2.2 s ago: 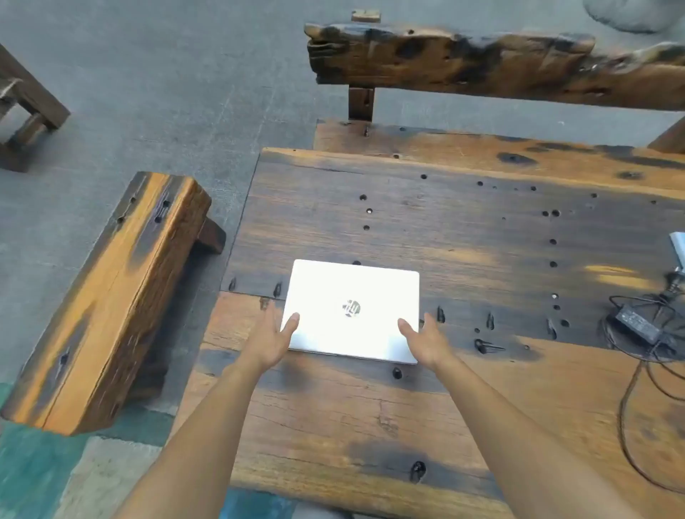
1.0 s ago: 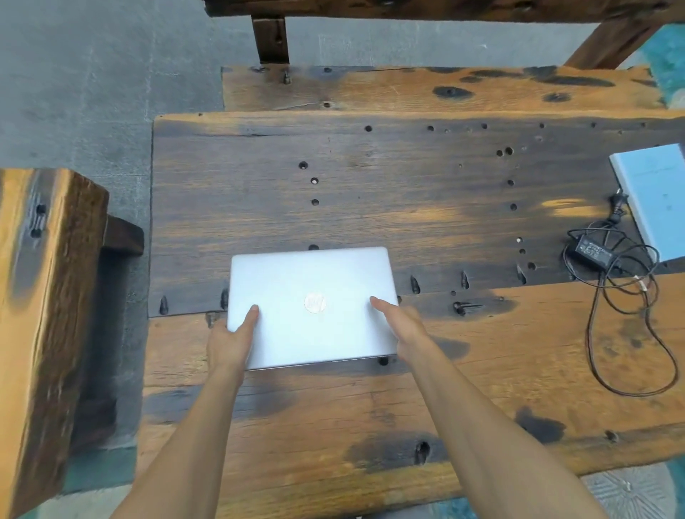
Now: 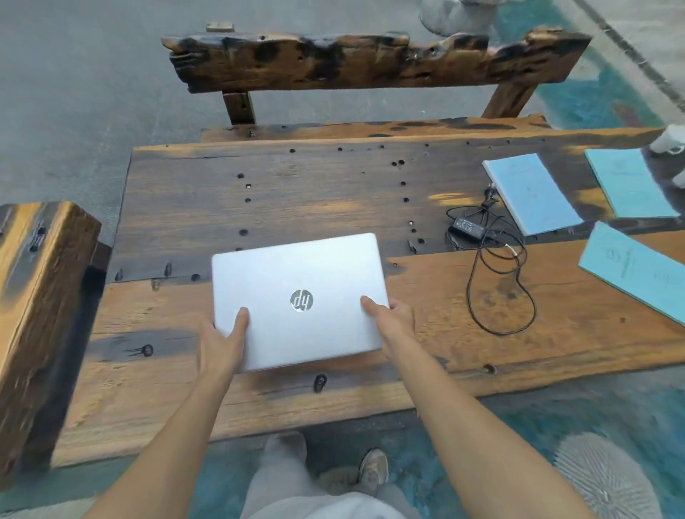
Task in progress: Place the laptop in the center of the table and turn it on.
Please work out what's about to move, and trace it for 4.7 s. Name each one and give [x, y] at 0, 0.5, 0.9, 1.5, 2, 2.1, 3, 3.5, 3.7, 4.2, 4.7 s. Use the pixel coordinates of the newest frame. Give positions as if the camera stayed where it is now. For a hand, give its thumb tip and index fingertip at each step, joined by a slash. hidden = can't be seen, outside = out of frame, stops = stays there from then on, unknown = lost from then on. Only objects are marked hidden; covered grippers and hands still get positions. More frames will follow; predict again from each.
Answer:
silver HP laptop: [300, 302] [413, 337] [452, 325] [438, 273] [397, 253] [391, 251] [452, 221] [419, 228] [408, 235] [417, 232] [418, 234]
left hand: [245, 309]/[223, 323] [357, 346]/[324, 354] [398, 327]/[367, 335] [391, 278]/[369, 289] [355, 255]/[345, 271] [351, 255]/[339, 272] [415, 224]/[403, 235] [383, 230]/[366, 243] [373, 241]/[358, 253] [383, 239]/[376, 244] [381, 243]/[366, 249]
right hand: [361, 301]/[368, 305] [482, 343]/[483, 344] [520, 335]/[520, 338] [492, 274]/[493, 279] [441, 248]/[440, 252] [434, 245]/[433, 249] [492, 223]/[495, 222] [463, 228]/[464, 229] [452, 233]/[451, 234] [460, 232]/[464, 238] [462, 231]/[468, 234]

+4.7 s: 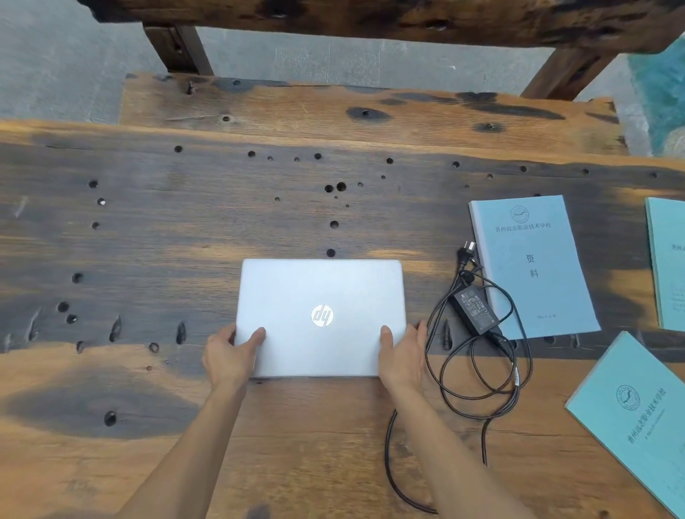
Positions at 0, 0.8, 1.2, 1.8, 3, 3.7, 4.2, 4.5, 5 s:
silver HP laptop: [322, 318] [343, 315] [350, 330] stops
left hand: [260, 328]/[243, 328] [281, 327]/[270, 323] [283, 345]/[273, 336] [283, 377]/[275, 370] [241, 347]/[264, 374] [252, 362]/[271, 363] [355, 442]/[350, 396] [344, 437]/[346, 389] [341, 432]/[344, 386]
right hand: [388, 326]/[404, 324] [412, 332]/[427, 327] [419, 348]/[437, 343] [401, 372]/[437, 360] [426, 354]/[425, 356] [382, 386]/[383, 393] [379, 390]/[381, 389] [381, 390]/[384, 386] [391, 380]/[389, 380]

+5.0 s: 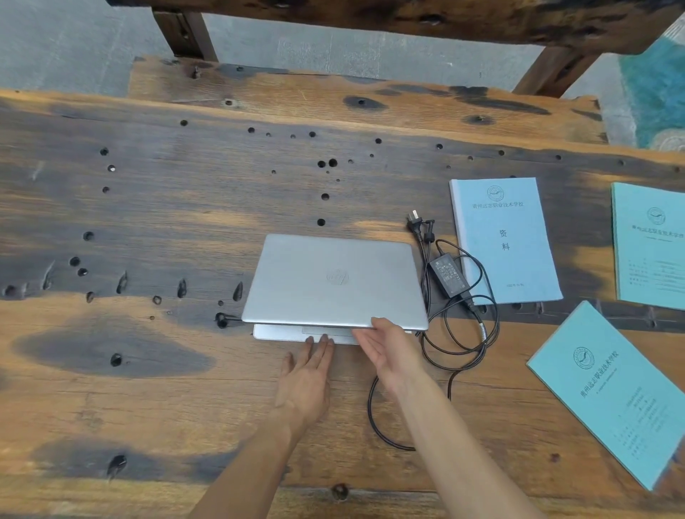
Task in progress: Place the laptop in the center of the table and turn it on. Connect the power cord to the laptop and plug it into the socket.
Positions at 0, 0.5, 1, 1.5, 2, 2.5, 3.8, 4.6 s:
silver HP laptop: [336, 289] [332, 284] [335, 257] stops
black power adapter with cord: [448, 276] [448, 276] [448, 276] [448, 276] [448, 276] [446, 273] [542, 289] [547, 291]
left hand: [323, 375]/[328, 337] [331, 366]/[330, 335] [327, 368]/[330, 336] [326, 369]/[329, 335] [331, 373]/[330, 337] [416, 363]/[418, 345] [468, 364]/[459, 343] [449, 354]/[442, 323]
right hand: [368, 324]/[366, 326] [384, 238]/[382, 242] [385, 164]/[390, 179] [387, 154]/[386, 177] [453, 217]/[447, 231] [432, 276]/[456, 255] [518, 284]/[541, 273] [446, 252]/[451, 243]

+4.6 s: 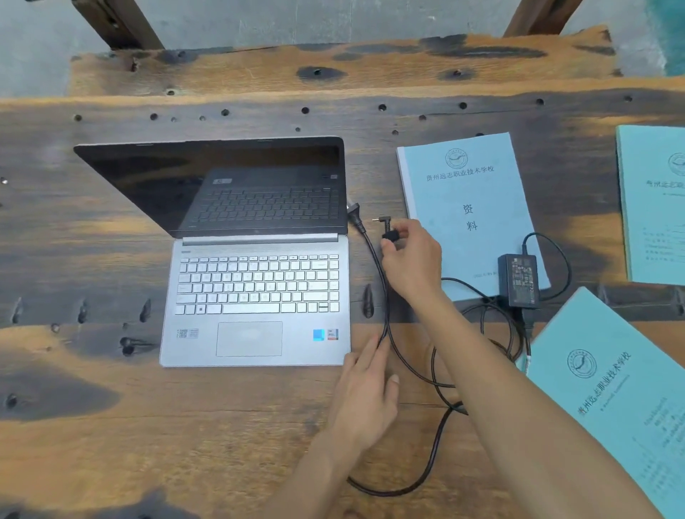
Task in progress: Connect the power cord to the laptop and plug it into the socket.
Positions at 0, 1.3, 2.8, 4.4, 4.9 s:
black power adapter with cord: [519, 281] [517, 278] [509, 276] [532, 400] hidden
left hand: [393, 373]/[386, 332] [346, 274]/[339, 254] [347, 282]/[340, 248] [361, 455]/[372, 466] [507, 502]/outside
right hand: [387, 241]/[394, 229] [364, 250]/[363, 243] [384, 246]/[377, 244] outside outside

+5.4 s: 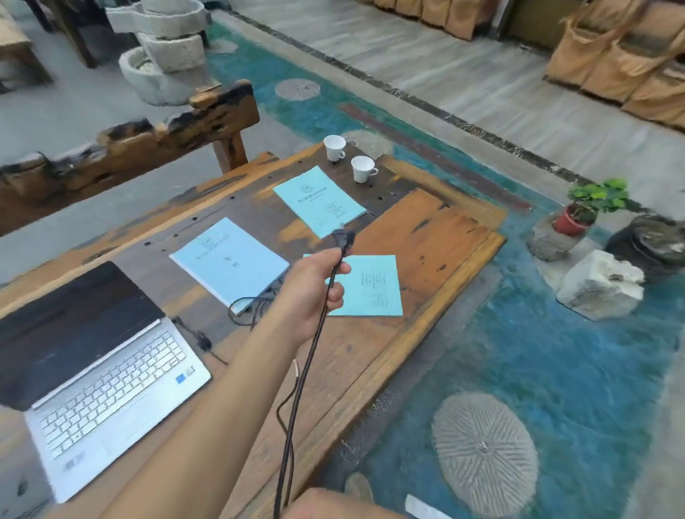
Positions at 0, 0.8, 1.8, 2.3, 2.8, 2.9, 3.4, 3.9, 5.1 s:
black power adapter with cord: [268, 305] [314, 361] outside outside outside outside outside outside outside
white power strip: [426, 509] [426, 509] [426, 509] [426, 509] [425, 518] outside outside [543, 513] outside
left hand: [339, 254]/[350, 256] outside outside outside [410, 518]/[418, 500] outside/[419, 503] outside/[454, 511] [534, 496]/[537, 485] outside/[617, 517]
right hand: [117, 487]/[130, 493] outside outside outside outside outside outside outside outside

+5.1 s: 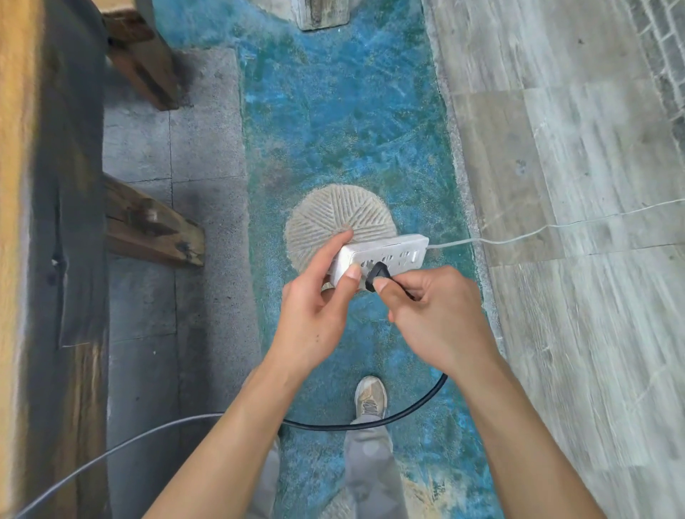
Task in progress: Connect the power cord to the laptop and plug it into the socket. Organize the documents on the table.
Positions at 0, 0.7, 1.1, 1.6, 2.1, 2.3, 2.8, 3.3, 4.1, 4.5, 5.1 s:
black power adapter with cord: [364, 425] [368, 431] [355, 432] [334, 425] [252, 406] [151, 435] outside outside outside outside outside
white power strip: [380, 260] [383, 284] [372, 292] [373, 329] [343, 333] [327, 334] [331, 333] [319, 337] [319, 337] hidden hidden
left hand: [353, 265]/[353, 232] [368, 290]/[371, 265] [354, 296]/[358, 275] [325, 330]/[320, 322] [232, 406]/[202, 435] [209, 418]/[218, 405] [96, 496]/[99, 480] outside outside outside outside
right hand: [380, 276]/[392, 308] [382, 295]/[392, 321] [369, 302]/[382, 326] [364, 346]/[355, 342] [298, 369]/[291, 368] [230, 393]/[222, 390] [263, 388]/[262, 374] [189, 422]/[198, 418] outside outside outside

